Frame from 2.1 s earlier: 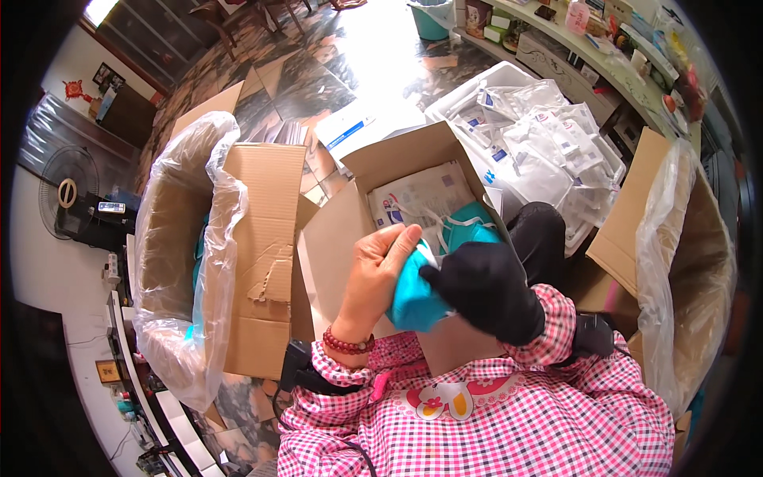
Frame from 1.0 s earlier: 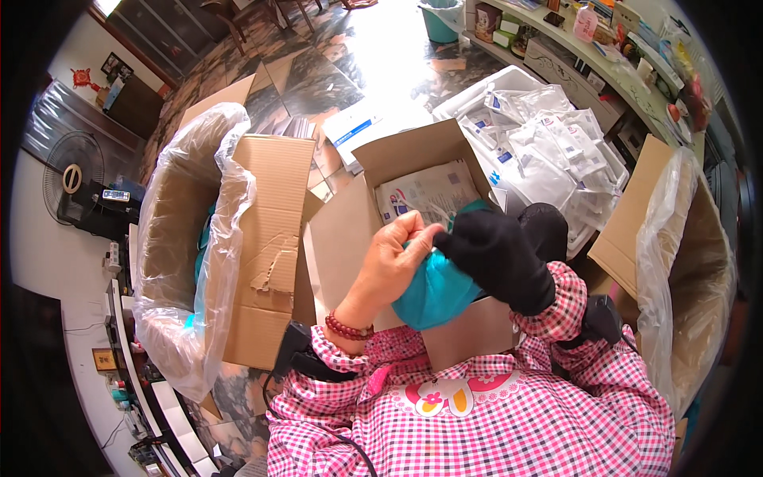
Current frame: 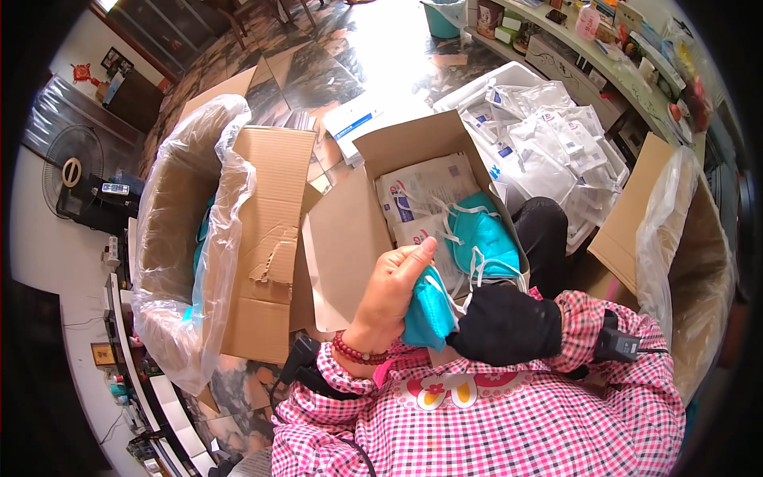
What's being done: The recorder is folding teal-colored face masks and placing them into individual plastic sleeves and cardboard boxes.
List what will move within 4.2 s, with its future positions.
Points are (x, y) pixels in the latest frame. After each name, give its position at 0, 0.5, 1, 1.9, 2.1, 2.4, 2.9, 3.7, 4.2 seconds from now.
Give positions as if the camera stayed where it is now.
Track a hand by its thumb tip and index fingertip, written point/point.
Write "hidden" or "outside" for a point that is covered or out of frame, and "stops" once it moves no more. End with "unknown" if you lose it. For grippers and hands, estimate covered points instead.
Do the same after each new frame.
teal folded face masks: (428, 312) (455, 297) (304, 269) hidden hidden hidden hidden hidden hidden
teal folded face masks: (483, 238) (483, 238) (483, 238) (483, 238) (483, 238) (483, 238) (483, 238) (466, 245) (448, 261)
bunch of white elastic straps: hidden hidden (516, 276) (734, 226) hidden hidden hidden hidden hidden
left hand: (427, 238)/(434, 269) (435, 236)/(458, 241) (283, 270)/(302, 253) (182, 212)/(177, 208) (258, 199)/(256, 191) (415, 227)/(410, 225) (466, 251)/(450, 249) (456, 243)/(419, 179) (453, 247)/(437, 219)
right hand: (469, 340)/(474, 336) (460, 238)/(455, 229) (557, 224)/(540, 218) unknown

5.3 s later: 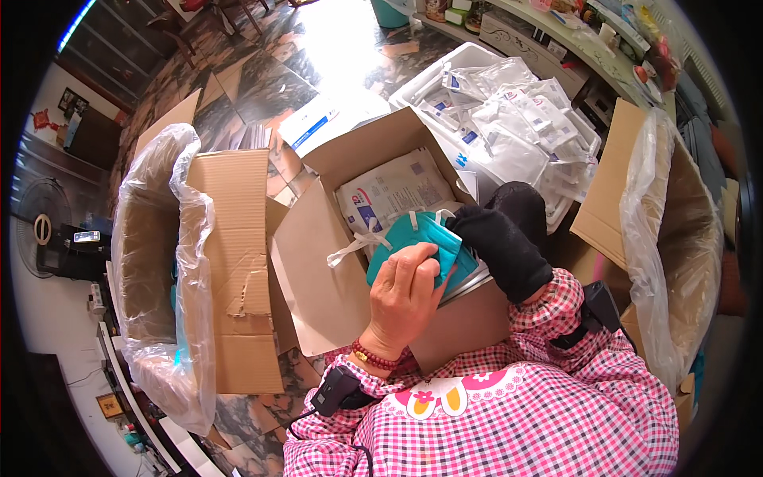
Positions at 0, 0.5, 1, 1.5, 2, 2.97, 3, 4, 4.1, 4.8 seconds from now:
teal folded face masks: (420, 246) (427, 268) (423, 275) (424, 287) (440, 281) (398, 295) (397, 293) (386, 269) (385, 266) (366, 275)
left hand: (440, 268)/(431, 270) (408, 250)/(391, 244) (415, 260)/(398, 249) (421, 279)/(415, 253) (442, 251)/(425, 252) (393, 244)/(379, 249) (392, 244)/(379, 249) (361, 207)/(353, 232) (364, 208)/(354, 234) (333, 204)/(343, 233)
right hand: (449, 243)/(441, 234) (448, 255)/(447, 238) (436, 270)/(432, 237) (450, 289)/(427, 254) (457, 259)/(446, 251) (425, 280)/(404, 258) (427, 283)/(405, 263) (415, 275)/(400, 236) (415, 270)/(396, 231) (416, 271)/(394, 234)

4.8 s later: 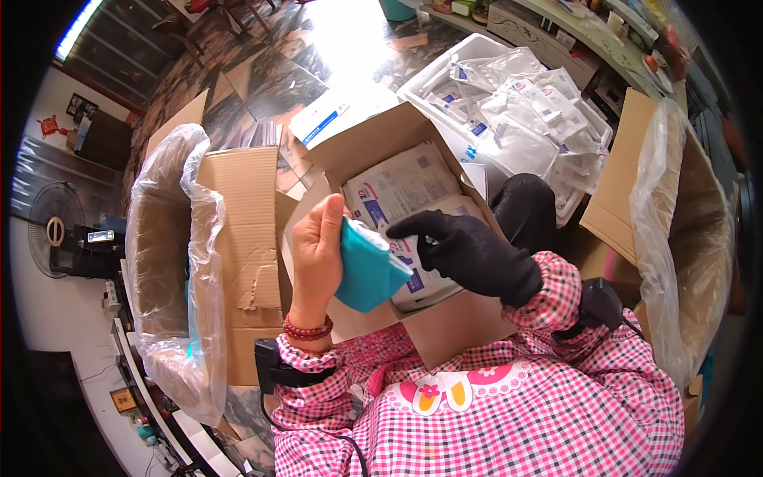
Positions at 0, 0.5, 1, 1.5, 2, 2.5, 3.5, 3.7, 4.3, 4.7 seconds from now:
teal folded face masks: (370, 270) (384, 273) (348, 252) (357, 281) (399, 247) (370, 256) (356, 222) (340, 223) (405, 248) (301, 227)
bunch of white elastic straps: hidden hidden (444, 279) (445, 234) (444, 197) (466, 229) (390, 265) (395, 263) (400, 184) (421, 239)
left hand: (335, 199)/(347, 228) (374, 205)/(362, 230) (302, 191)/(325, 216) (324, 205)/(379, 244) (394, 229)/(382, 219) (352, 205)/(348, 215) (304, 186)/(323, 200) (289, 188)/(312, 202) (368, 193)/(381, 199) (238, 196)/(259, 191)
right hand: (420, 265)/(398, 228) (414, 271)/(394, 255) (434, 272)/(423, 269) (393, 274)/(391, 252) (424, 244)/(427, 232) (437, 295)/(436, 288) (387, 228)/(377, 222) (391, 219)/(384, 245) (426, 173)/(405, 186) (424, 221)/(427, 221)

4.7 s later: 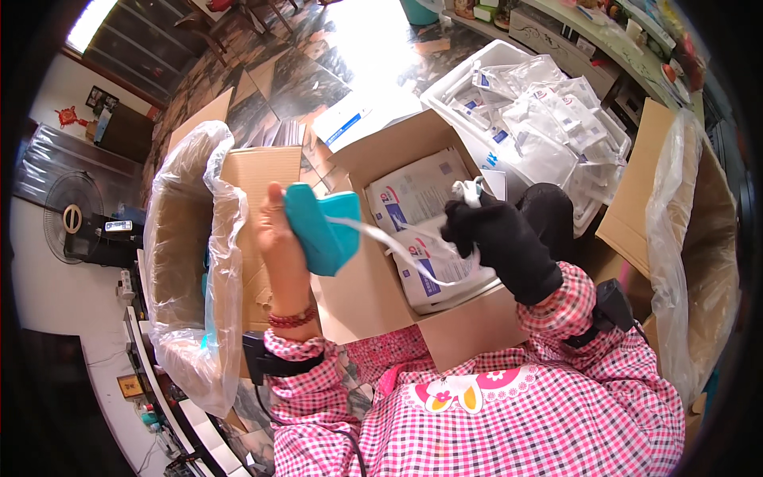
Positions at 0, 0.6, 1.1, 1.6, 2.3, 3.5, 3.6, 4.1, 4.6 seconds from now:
teal folded face masks: (322, 229) (350, 250) (251, 249) (160, 268) hidden hidden hidden hidden hidden
bunch of white elastic straps: (439, 244) (427, 185) (464, 272) (718, 185) hidden hidden hidden hidden hidden
white printed plastic mask sleeve: (439, 262) (439, 262) (439, 262) (439, 262) (439, 262) (432, 285) (431, 283) (424, 286) (421, 291)
left hand: (261, 196)/(281, 192) (297, 205)/(326, 225) (214, 230)/(232, 225) (152, 274)/(162, 264) (339, 232)/(335, 215) (398, 274)/(388, 261) (403, 274)/(391, 261) (403, 276)/(398, 268) (408, 265)/(404, 272)
right hand: (443, 227)/(445, 227) (412, 224)/(407, 229) (465, 258)/(471, 262) (722, 197)/(727, 192) (698, 287)/(703, 278) (445, 275)/(442, 247) (443, 270)/(438, 237) (418, 279)/(415, 264) (424, 285)/(425, 278)

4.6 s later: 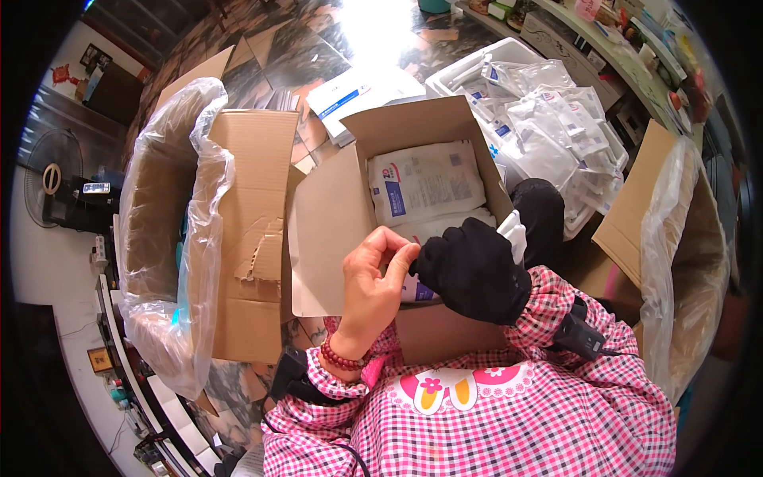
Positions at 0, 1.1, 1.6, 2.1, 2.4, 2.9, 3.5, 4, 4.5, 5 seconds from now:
white printed plastic mask sleeve: (432, 274) (428, 269) (433, 269) (432, 273) (433, 272) (449, 281) (443, 279) (504, 260) (421, 273) (440, 289)
left hand: (412, 245)/(407, 252) (405, 267)/(391, 248) (411, 279)/(404, 274) (414, 266)/(403, 257) (409, 261)/(407, 260) (422, 261)/(422, 264) (414, 260)/(412, 260) (416, 269)/(417, 270) (387, 209)/(397, 226) (428, 237)/(411, 246)
right hand: (428, 268)/(430, 261) (452, 259)/(440, 236) (434, 283)/(431, 266) (432, 272)/(427, 250) (428, 270)/(427, 261) (442, 287)/(444, 280) (429, 272)/(433, 260) (435, 291)/(438, 287) (429, 291)/(439, 280) (429, 267)/(445, 257)

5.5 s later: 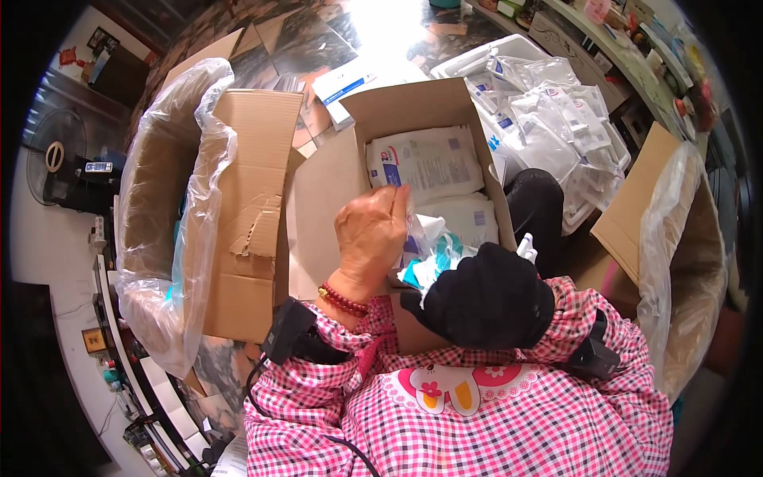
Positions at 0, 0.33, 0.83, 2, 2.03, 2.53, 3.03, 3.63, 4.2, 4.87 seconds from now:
white printed plastic mask sleeve: (441, 253) (454, 273) (436, 255) (449, 211) (451, 216) (600, 94) (565, 101) hidden hidden hidden
teal folded face masks: (432, 262) (462, 283) (447, 253) (386, 212) (384, 206) (388, 223) (426, 198) (484, 205) (548, 170) (487, 195)
left hand: (408, 188)/(396, 211) (382, 159)/(368, 163) (434, 265)/(443, 238) (417, 217)/(412, 184) (413, 217)/(408, 187) (360, 212)/(363, 195) (425, 206)/(419, 187) (402, 218)/(397, 217) (316, 201)/(329, 219) (479, 219)/(481, 155)
right hand: (437, 296)/(444, 292) (460, 317)/(489, 316) (456, 237)/(508, 241) (493, 168)/(497, 162) (498, 167)/(500, 164) (629, 147)/(635, 137) (457, 192)/(448, 149) (485, 198)/(478, 188) (549, 154)/(524, 144) (499, 195)/(514, 178)

